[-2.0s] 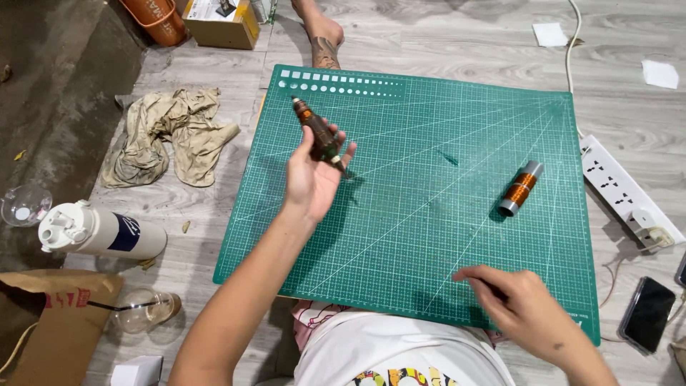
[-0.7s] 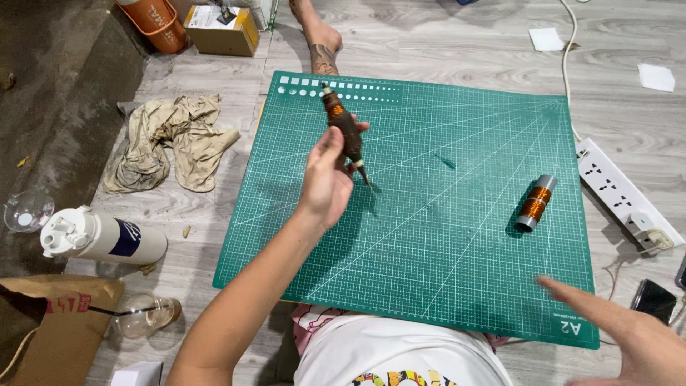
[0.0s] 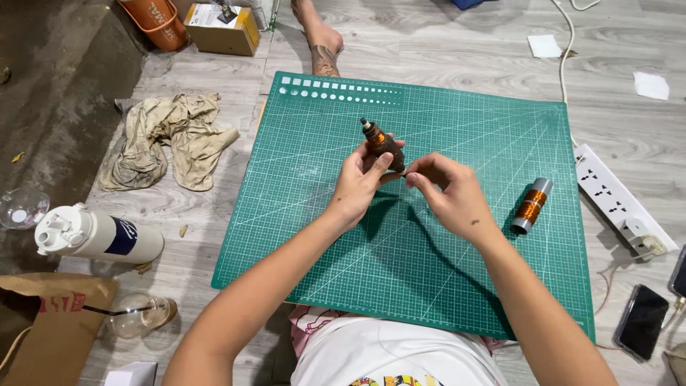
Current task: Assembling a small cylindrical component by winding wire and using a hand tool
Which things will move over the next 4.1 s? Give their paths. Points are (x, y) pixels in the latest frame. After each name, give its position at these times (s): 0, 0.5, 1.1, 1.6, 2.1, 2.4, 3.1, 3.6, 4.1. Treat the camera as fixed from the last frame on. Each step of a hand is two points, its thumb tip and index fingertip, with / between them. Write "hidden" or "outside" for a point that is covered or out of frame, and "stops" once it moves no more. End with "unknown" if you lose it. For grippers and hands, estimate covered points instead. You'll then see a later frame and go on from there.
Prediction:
motor armature with copper windings: (384, 148) (398, 168) (420, 190) (392, 162) (423, 199) (399, 165) (409, 164) (425, 205) (424, 219)
left hand: (392, 152)/(393, 137) (403, 174)/(406, 154) (421, 203)/(429, 171) (400, 174)/(398, 144) (426, 223)/(434, 193) (404, 183)/(408, 156) (411, 184)/(416, 156) (421, 227)/(427, 211) (423, 240)/(436, 214)
right hand: (411, 176)/(407, 171) (424, 164)/(421, 166) (433, 163)/(424, 153) (396, 218)/(392, 225) (414, 187)/(413, 193) (392, 238)/(389, 255) (392, 246)/(388, 263) (421, 219)/(420, 237) (443, 187)/(428, 199)

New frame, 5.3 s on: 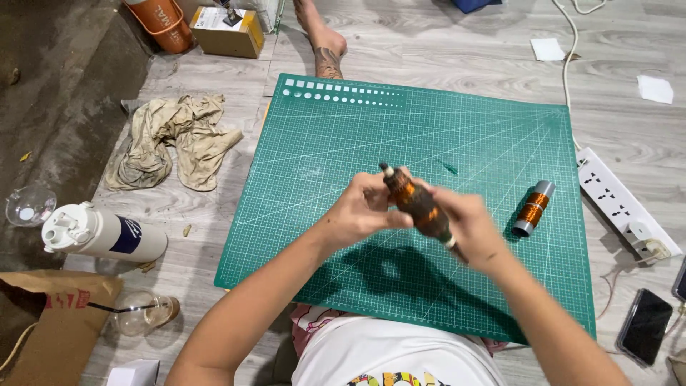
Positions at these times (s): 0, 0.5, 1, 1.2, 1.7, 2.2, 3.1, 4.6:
motor armature with copper windings: (420, 208) (427, 212) (401, 161) (405, 164) (421, 199) (407, 206) (419, 183) (404, 217)
left hand: (423, 228)/(432, 202) (427, 232)/(436, 206) (394, 167)/(397, 163) (405, 169)/(410, 160) (415, 195)/(434, 188) (406, 207)/(421, 213) (404, 207)/(404, 179) (392, 229)/(393, 209)
right hand: (418, 203)/(412, 216) (439, 184)/(427, 194) (392, 238)/(381, 244) (387, 253)/(380, 254) (509, 174)/(496, 192) (491, 244)/(480, 243) (428, 247)/(423, 259) (426, 217)/(416, 228)

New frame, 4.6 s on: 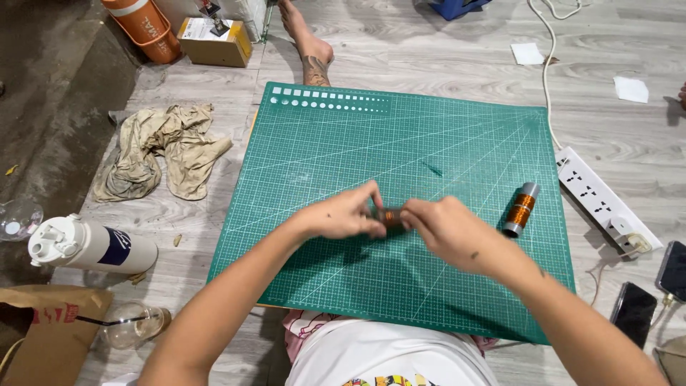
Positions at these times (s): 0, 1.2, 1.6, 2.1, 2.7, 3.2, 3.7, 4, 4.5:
motor armature with copper windings: (390, 219) (396, 245) (399, 209) (403, 219) (401, 289) (404, 314) (355, 218) (371, 136) (379, 160)
grey tube spool of copper wire: (520, 210) (520, 210) (520, 210) (520, 210) outside outside outside (495, 127) (505, 132)
left hand: (379, 231)/(379, 211) (371, 255)/(376, 228) (396, 218)/(390, 210) (400, 230)/(389, 219) (390, 302)/(385, 283) (397, 328)/(389, 305) (352, 234)/(350, 217) (361, 148)/(359, 145) (378, 168)/(371, 160)
right hand: (411, 218)/(402, 229) (407, 209)/(411, 228) (402, 233)/(403, 254) (552, 232)/(576, 211) outside outside (637, 182)/(647, 177) (487, 146)/(494, 145) (466, 146)/(465, 114)

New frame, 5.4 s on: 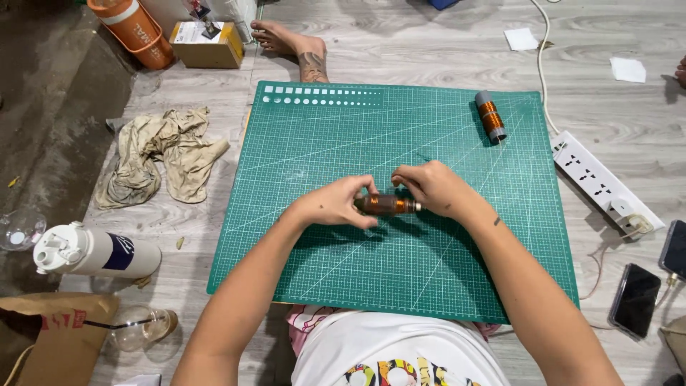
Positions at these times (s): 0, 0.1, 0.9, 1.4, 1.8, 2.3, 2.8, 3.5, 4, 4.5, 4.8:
motor armature with copper windings: (382, 204) (385, 213) (376, 166) (382, 193) (391, 206) (373, 159) (391, 217) (376, 162) (386, 181) (387, 216) (395, 237)
left hand: (377, 221)/(373, 202) (378, 230)/(375, 207) (385, 176)/(368, 168) (386, 205)/(374, 193) (395, 215)/(383, 206) (394, 178)/(384, 170) (391, 231)/(386, 219) (392, 184)/(379, 175) (397, 205)/(393, 207) (402, 194)/(421, 186) (401, 209)/(391, 211)
right hand: (397, 182)/(403, 187) (398, 177)/(405, 186) (399, 188)/(389, 189) (412, 183)/(406, 186) (398, 185)/(397, 181) (396, 175)/(390, 172) (400, 191)/(394, 187) (395, 178)/(396, 177) (392, 193)/(383, 178) (392, 205)/(389, 210) (398, 222)/(400, 229)

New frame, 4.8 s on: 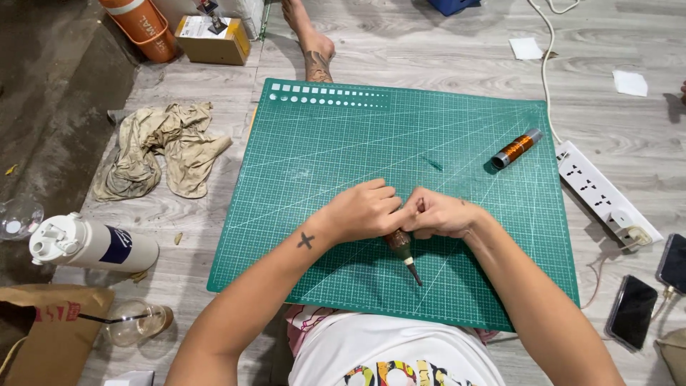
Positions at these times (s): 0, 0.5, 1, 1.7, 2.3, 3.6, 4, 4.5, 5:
motor armature with copper windings: (398, 241) (399, 199) (378, 172) (396, 183) (410, 220) (395, 209) (376, 171) (397, 209) (381, 184)
left hand: (406, 213)/(395, 215) (399, 219)/(408, 181) (362, 184)/(370, 157) (383, 193)/(382, 180) (395, 225)/(398, 206) (377, 220)/(384, 200) (367, 189)/(365, 167) (384, 216)/(389, 196) (366, 195)/(371, 177)
right hand: (401, 226)/(402, 233) (405, 189)/(406, 204) (383, 205)/(387, 212) (404, 192)/(401, 199) (416, 173)/(409, 180) (417, 182)/(407, 188) (385, 214)/(380, 212) (406, 183)/(402, 184) (405, 193)/(396, 198)

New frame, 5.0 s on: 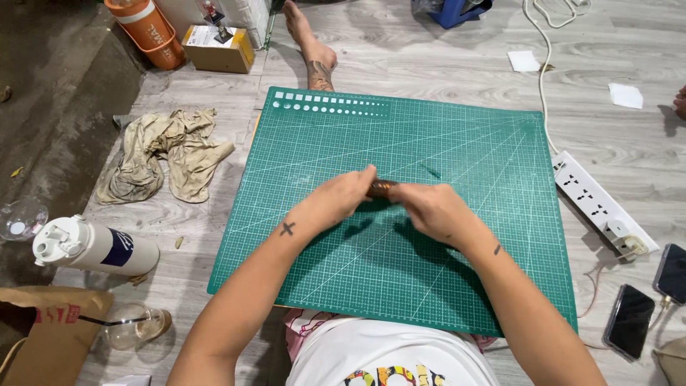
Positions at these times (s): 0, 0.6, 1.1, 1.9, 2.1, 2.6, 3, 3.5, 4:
motor armature with copper windings: (381, 189) (385, 182) (392, 193) (384, 174) (368, 152) (315, 116) (273, 105) (223, 97) (252, 90)
grey tube spool of copper wire: (517, 159) (517, 159) (517, 159) (517, 159) (517, 159) (397, 224) (427, 185) (488, 147) (509, 161)
left hand: (365, 200)/(371, 182) (376, 195)/(375, 178) (371, 195)/(379, 180) (379, 186)/(388, 161) (360, 168)/(366, 143) (320, 130)/(311, 114) (280, 117)/(271, 107) (236, 107)/(219, 98) (265, 109)/(243, 84)
right hand: (403, 198)/(395, 203) (400, 205)/(396, 209) (410, 185)/(400, 189) (421, 175)/(415, 184) (419, 173)/(424, 169) (386, 224)/(409, 213) (428, 192)/(426, 176) (486, 155)/(489, 138) (426, 149)/(435, 102)

